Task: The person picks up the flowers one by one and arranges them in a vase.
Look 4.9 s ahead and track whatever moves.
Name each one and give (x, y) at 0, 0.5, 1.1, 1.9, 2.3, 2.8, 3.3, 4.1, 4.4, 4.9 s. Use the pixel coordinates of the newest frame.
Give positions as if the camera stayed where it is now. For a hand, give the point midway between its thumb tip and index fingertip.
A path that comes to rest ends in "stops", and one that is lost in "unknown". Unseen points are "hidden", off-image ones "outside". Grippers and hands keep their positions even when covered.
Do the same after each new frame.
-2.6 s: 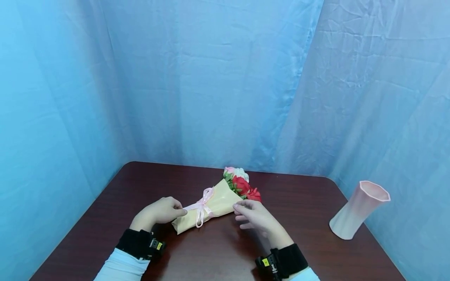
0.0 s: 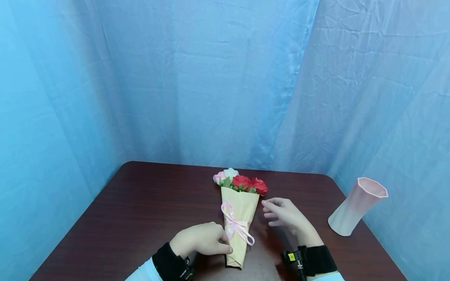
left hand: (230, 252) (231, 252) (225, 243) (208, 207) (204, 195) (202, 194) (206, 198) (219, 207) (221, 204) (225, 202)
right hand: (264, 202) (265, 201) (265, 199) (270, 193) (268, 191) (260, 200) (248, 215) (237, 227) (234, 231) (230, 232)

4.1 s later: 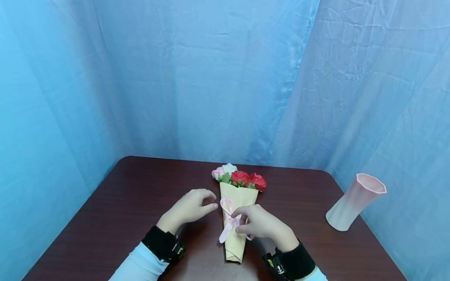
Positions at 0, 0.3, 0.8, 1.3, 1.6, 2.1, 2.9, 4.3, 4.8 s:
left hand: (218, 203) (220, 200) (224, 198) (226, 196) (226, 197) (227, 200) (223, 203) (220, 209) (220, 210)
right hand: (236, 223) (233, 227) (229, 228) (229, 229) (229, 231) (231, 232) (237, 222) (245, 209) (249, 211)

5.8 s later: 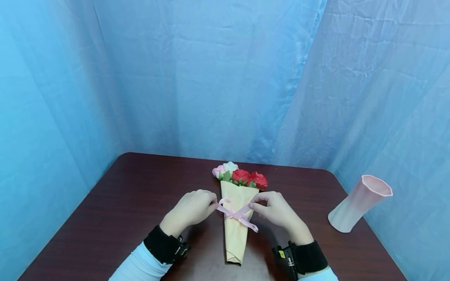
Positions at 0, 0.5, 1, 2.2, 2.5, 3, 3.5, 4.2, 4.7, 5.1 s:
left hand: (218, 208) (217, 206) (215, 205) (210, 207) (211, 206) (210, 205) (211, 205) (212, 204) (211, 202) (208, 200)
right hand: (251, 207) (253, 207) (255, 207) (259, 209) (260, 209) (261, 209) (263, 208) (266, 207) (269, 205) (270, 205)

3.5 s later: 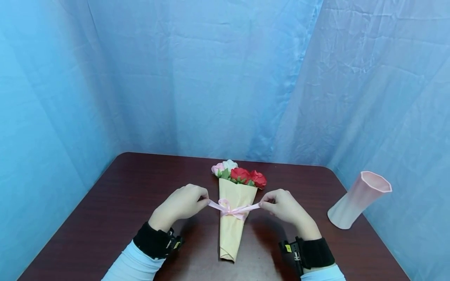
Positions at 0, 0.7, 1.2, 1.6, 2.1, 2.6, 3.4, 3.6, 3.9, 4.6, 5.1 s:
left hand: (209, 203) (210, 202) (209, 200) (207, 198) (204, 196) (202, 191) (199, 185) (198, 183) (196, 180) (189, 175) (183, 170)
right hand: (261, 206) (264, 204) (267, 203) (269, 202) (271, 201) (273, 199) (274, 193) (275, 191) (277, 188) (280, 184) (283, 183)

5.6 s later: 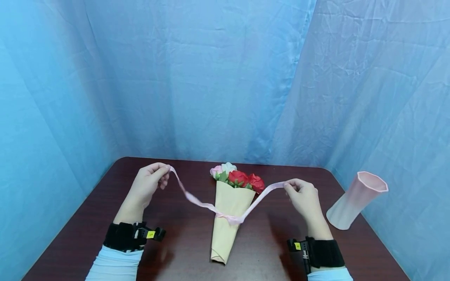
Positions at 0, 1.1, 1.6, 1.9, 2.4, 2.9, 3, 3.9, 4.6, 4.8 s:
left hand: (172, 169) (158, 190) (156, 191) (154, 184) (154, 167) (170, 172) (172, 173) (198, 188) (211, 202) (214, 208)
right hand: (285, 184) (297, 208) (296, 211) (297, 199) (293, 179) (282, 182) (280, 183) (261, 196) (248, 206) (245, 209)

